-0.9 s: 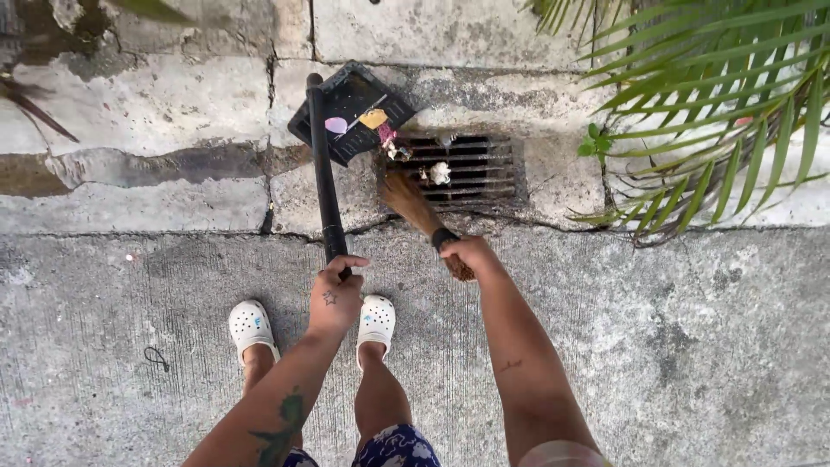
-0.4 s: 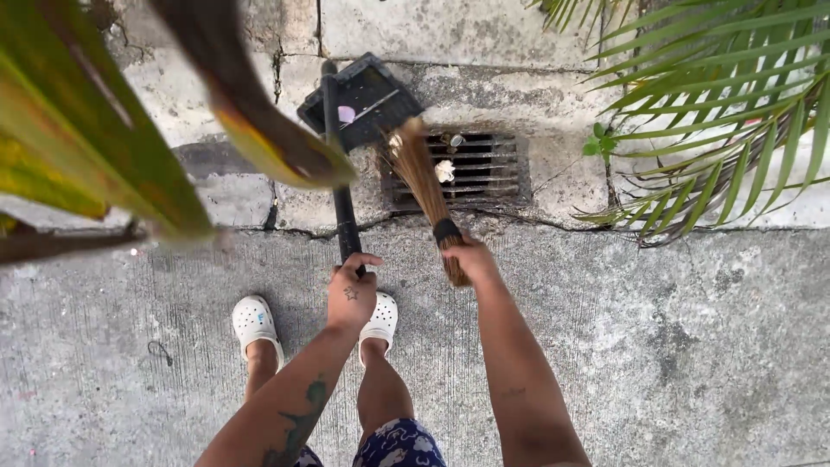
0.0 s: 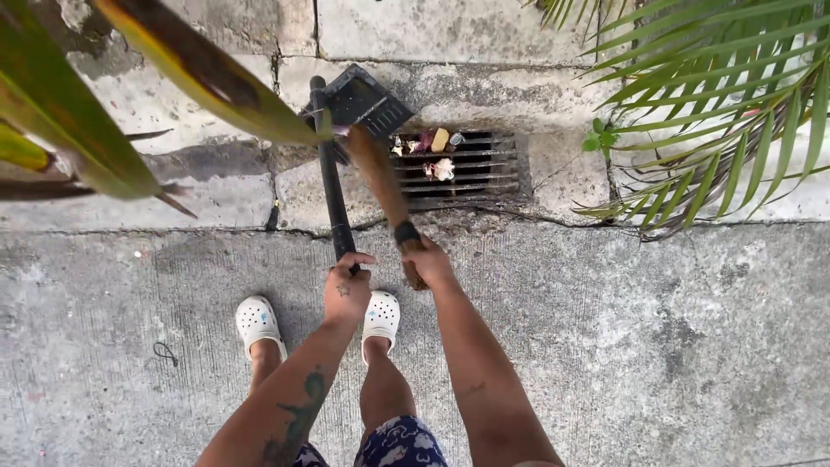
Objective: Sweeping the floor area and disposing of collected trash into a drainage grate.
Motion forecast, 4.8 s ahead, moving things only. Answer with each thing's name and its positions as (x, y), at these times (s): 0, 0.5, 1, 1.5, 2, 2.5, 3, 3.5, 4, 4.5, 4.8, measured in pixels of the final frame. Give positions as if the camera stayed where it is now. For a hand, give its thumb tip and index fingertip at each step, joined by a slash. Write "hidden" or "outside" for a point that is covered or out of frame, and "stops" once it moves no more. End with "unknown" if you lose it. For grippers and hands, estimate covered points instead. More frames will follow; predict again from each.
black long-handled dustpan: (353, 114) (313, 125) (302, 150) (329, 167) (364, 188) (375, 195) (368, 196) (376, 193) (342, 210) (153, 207) outside
brown stick broom: (390, 205) (464, 197) (471, 204) (456, 199) (457, 198) (457, 196) (448, 198) (442, 193) (404, 260) (215, 271) outside
light pink petal-shaped scrap: (341, 130) (368, 175) (423, 156) (512, 146) stops
magenta wrapper scrap: (424, 139) (441, 137) (419, 140) (437, 141) (440, 140) hidden hidden hidden hidden hidden hidden
left hand: (364, 273)/(371, 262) (355, 271)/(353, 262) (354, 271)/(349, 264) (357, 273)/(352, 268) (347, 264)/(350, 260) (348, 250)/(353, 250) (350, 249)/(348, 241) (358, 222)/(356, 216) (299, 267)/(301, 262) (2, 297)/(19, 318) outside
right hand: (403, 258)/(416, 235) (460, 241)/(470, 238) (471, 244)/(478, 234) (465, 239)/(472, 228) (460, 230)/(460, 227) (448, 227)/(453, 222) (447, 231)/(453, 224) (429, 222)/(443, 217) (422, 306)/(416, 307) (247, 282)/(240, 301) outside

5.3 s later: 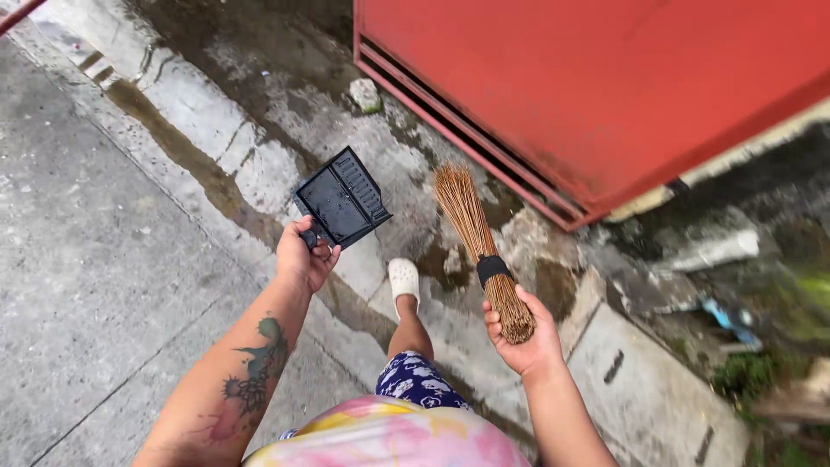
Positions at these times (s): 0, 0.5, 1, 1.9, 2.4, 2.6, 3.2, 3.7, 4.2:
black long-handled dustpan: (340, 200) (312, 105) (246, 22) outside outside stops
brown stick broom: (482, 252) outside outside outside outside outside outside outside hidden
left hand: (307, 222)/(309, 221) (292, 37)/(301, 48) outside outside outside outside outside outside outside
right hand: (521, 288)/(497, 289) (441, 42)/(431, 62) outside outside outside outside outside outside outside

